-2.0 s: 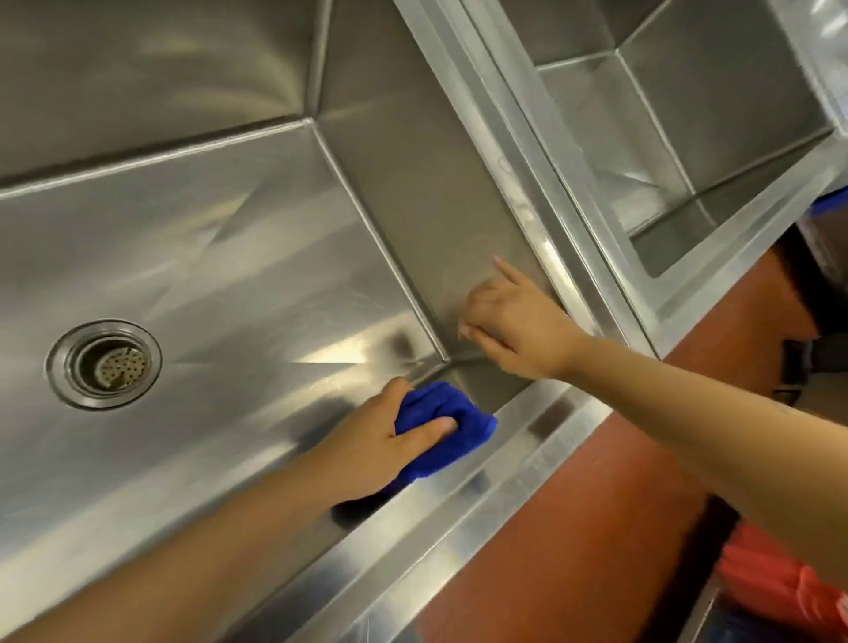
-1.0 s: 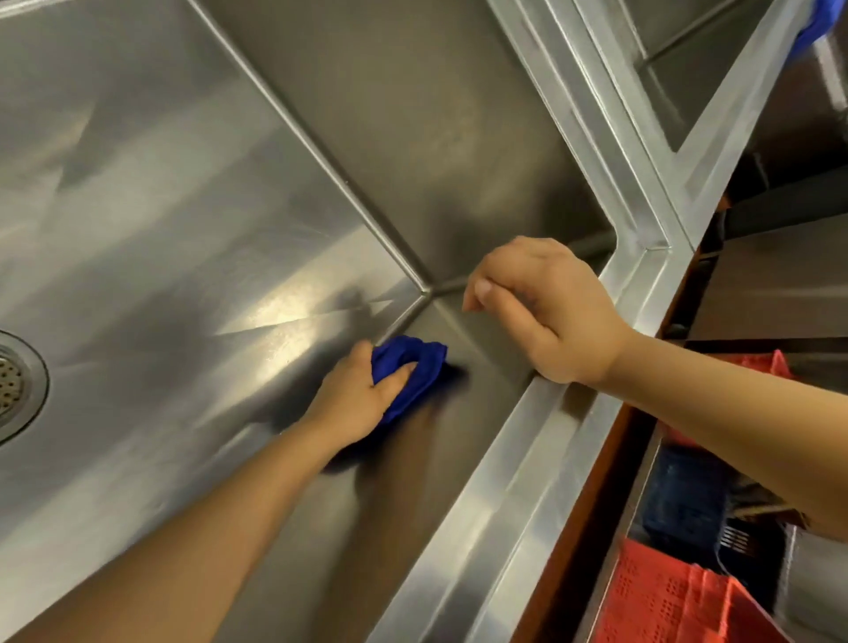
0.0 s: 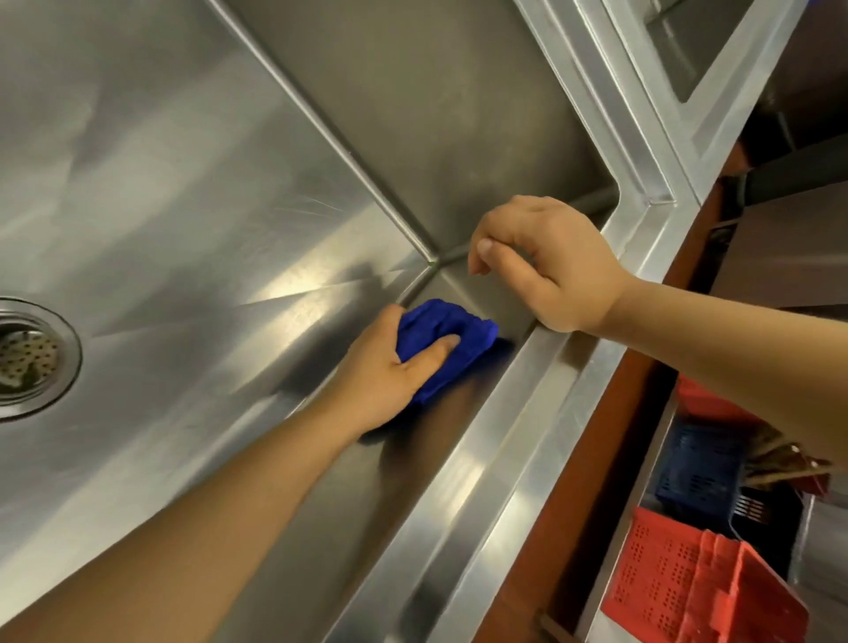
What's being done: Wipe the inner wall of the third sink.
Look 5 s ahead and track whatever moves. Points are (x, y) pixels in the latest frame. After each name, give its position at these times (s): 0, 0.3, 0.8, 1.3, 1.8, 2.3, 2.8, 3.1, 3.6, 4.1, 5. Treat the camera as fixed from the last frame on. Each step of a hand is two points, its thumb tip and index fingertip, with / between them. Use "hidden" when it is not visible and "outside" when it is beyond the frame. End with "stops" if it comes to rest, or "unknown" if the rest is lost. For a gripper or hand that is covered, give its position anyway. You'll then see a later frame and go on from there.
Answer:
blue cleaning cloth: (441, 343) (412, 432) (374, 435) (368, 416) (350, 460) (286, 534) (136, 465) outside (173, 192) outside outside
left hand: (449, 335)/(422, 325) (422, 432)/(389, 413) (383, 433)/(362, 418) (374, 412)/(354, 403) (364, 466)/(344, 440) (303, 524)/(283, 503) (150, 434)/(114, 423) outside (150, 91)/(47, 128) outside outside
right hand: (486, 239)/(476, 267) (451, 254)/(441, 282) (408, 301)/(399, 328) (402, 306)/(394, 331) (403, 307)/(397, 332) (406, 304)/(398, 329) (396, 268)/(378, 248) (390, 26)/outside outside outside outside

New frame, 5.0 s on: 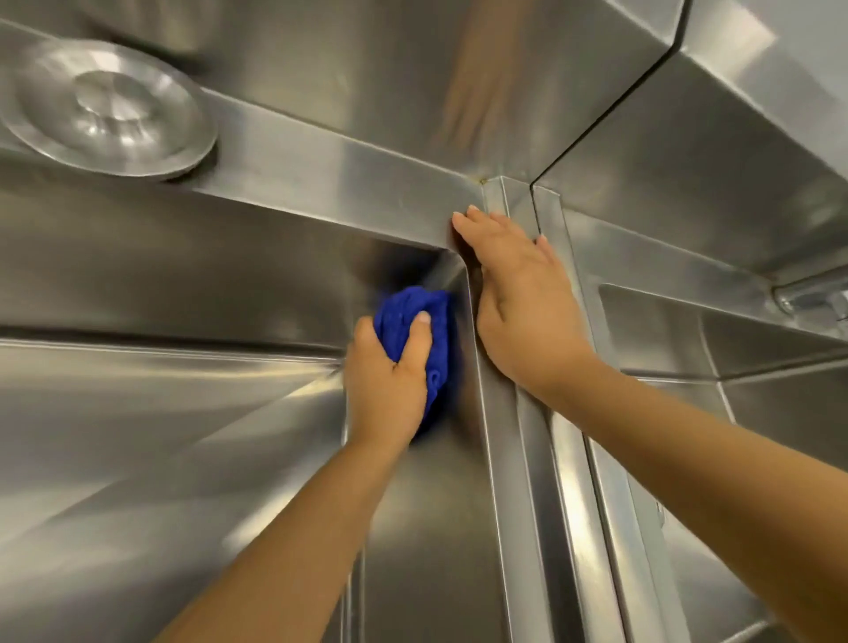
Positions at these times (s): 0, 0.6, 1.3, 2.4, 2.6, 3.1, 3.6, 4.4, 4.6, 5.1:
blue cleaning cloth: (415, 342) (394, 345) (405, 353) (404, 373) (429, 414) (416, 482) (405, 433) (393, 462) (379, 471) (379, 471)
left hand: (431, 306)/(412, 323) (409, 320)/(384, 330) (411, 334)/(392, 322) (417, 353)/(396, 340) (444, 382)/(419, 371) (436, 458)/(411, 438) (423, 402)/(401, 404) (399, 446)/(381, 431) (378, 446)/(363, 449) (381, 449)/(367, 449)
right hand: (490, 271)/(459, 211) (491, 273)/(457, 211) (496, 278)/(461, 216) (497, 272)/(461, 214) (492, 275)/(458, 217) (515, 380)/(474, 313) stops

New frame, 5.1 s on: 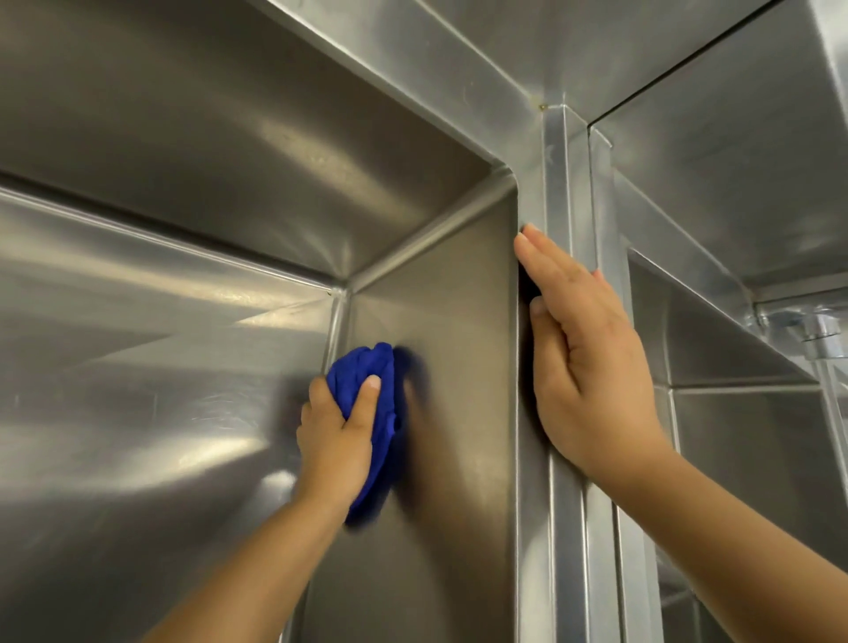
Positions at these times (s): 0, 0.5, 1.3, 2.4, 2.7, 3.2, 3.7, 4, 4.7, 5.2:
blue cleaning cloth: (364, 400) (353, 427) (407, 481) (375, 472) (337, 441) (332, 460) outside (405, 577) (419, 579) (370, 534)
left hand: (373, 375)/(352, 379) (358, 395)/(346, 398) (420, 456)/(390, 444) (385, 455)/(354, 446) (338, 418)/(311, 427) (334, 434)/(308, 436) (491, 639)/(467, 592) (414, 532)/(401, 545) (438, 544)/(421, 547) (375, 506)/(366, 514)
right hand: (550, 314)/(521, 240) (549, 311)/(522, 238) (552, 426)/(527, 348) (544, 428)/(527, 353) (547, 428)/(531, 353) (553, 427)/(533, 353) (596, 549)/(542, 421) (573, 543)/(528, 438) (554, 524)/(531, 440) (555, 526)/(535, 446)

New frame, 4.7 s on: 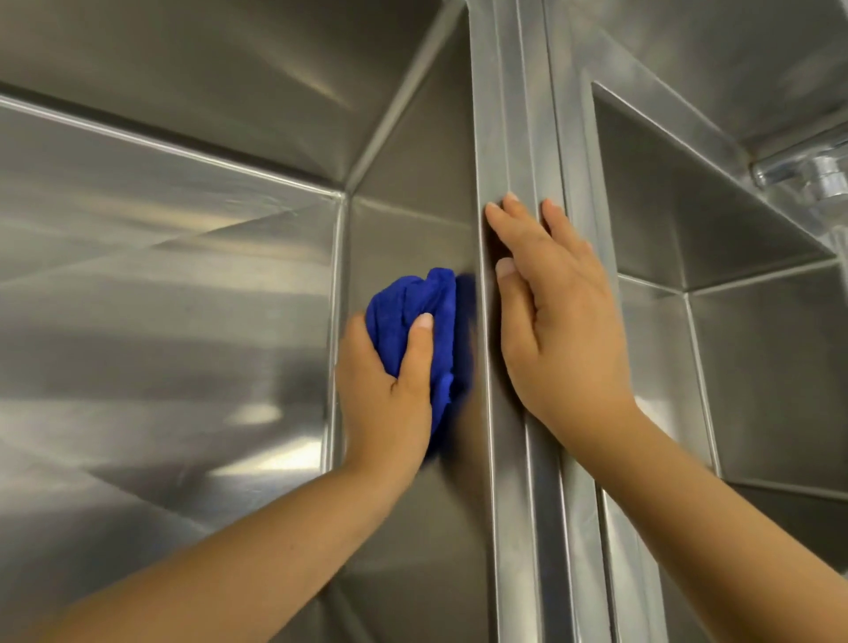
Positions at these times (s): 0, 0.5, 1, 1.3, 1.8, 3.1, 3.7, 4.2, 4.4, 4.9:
blue cleaning cloth: (415, 338) (380, 349) (361, 346) (360, 368) (353, 369) (389, 410) (360, 411) (354, 451) (437, 558) (432, 554)
left hand: (428, 310)/(413, 312) (382, 327)/(375, 333) (363, 322)/(353, 328) (359, 344)/(354, 353) (353, 347)/(346, 356) (402, 379)/(392, 379) (368, 379)/(356, 380) (359, 412)/(348, 406) (440, 509)/(431, 497) (434, 507)/(415, 515)
right hand: (517, 266)/(494, 207) (518, 267)/(497, 208) (519, 269)/(500, 209) (517, 270)/(498, 209) (520, 270)/(500, 212) (527, 340)/(507, 275) (529, 337)/(507, 274) (531, 338)/(508, 274) (521, 416)/(494, 336) (518, 446)/(497, 358)

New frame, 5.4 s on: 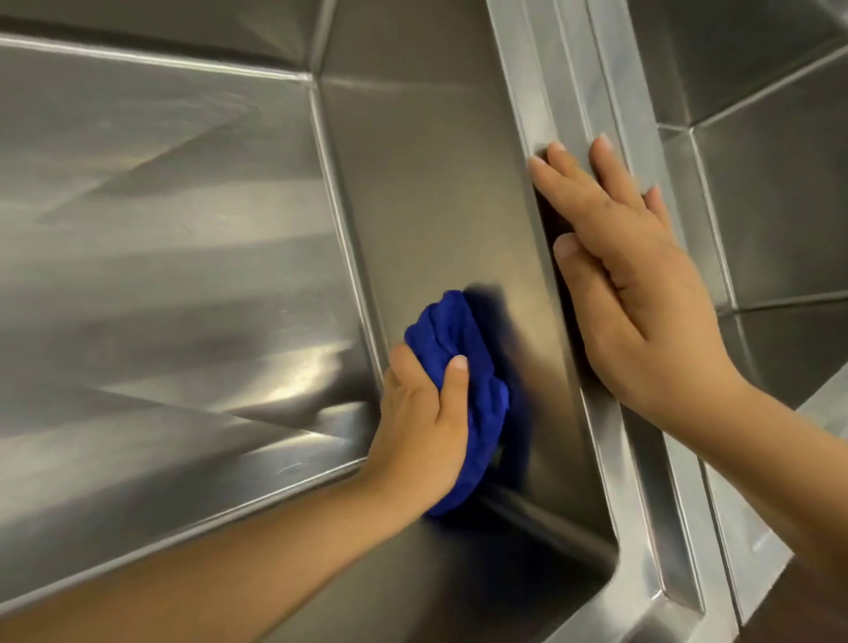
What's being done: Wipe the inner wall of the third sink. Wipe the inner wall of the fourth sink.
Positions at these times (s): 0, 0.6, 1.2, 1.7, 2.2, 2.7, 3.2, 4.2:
blue cleaning cloth: (460, 384) (412, 345) (458, 402) (501, 424) (212, 223) hidden hidden hidden
left hand: (453, 353)/(444, 368) (407, 319)/(394, 328) (438, 350)/(437, 357) (491, 352)/(484, 345) (259, 242)/(149, 63) unknown
right hand: (573, 245)/(537, 163) (564, 249)/(533, 167) (566, 250)/(535, 162) (553, 250)/(524, 166) (510, 181)/(416, 86) unknown

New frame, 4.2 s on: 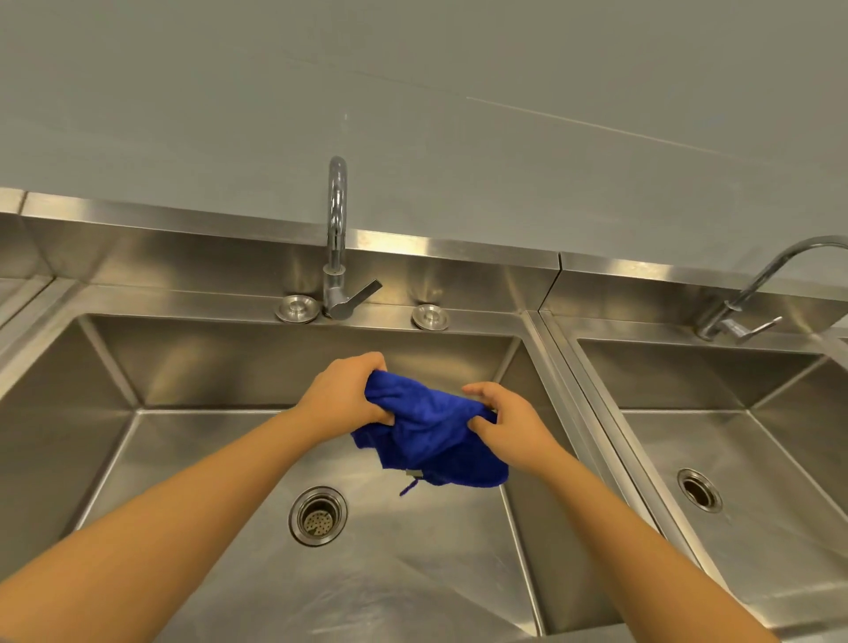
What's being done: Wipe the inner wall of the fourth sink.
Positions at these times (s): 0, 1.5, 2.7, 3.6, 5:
blue cleaning cloth: (429, 431) (434, 405) (458, 392) (493, 358) (468, 394)
left hand: (393, 419)/(379, 391) (399, 367)/(400, 357) (404, 387)/(409, 347) (410, 442)/(434, 401) (392, 477)/(423, 431)
right hand: (474, 417)/(461, 387) (449, 392)/(448, 384) (458, 378)/(487, 356) (495, 359)/(511, 341) (474, 406)/(468, 384)

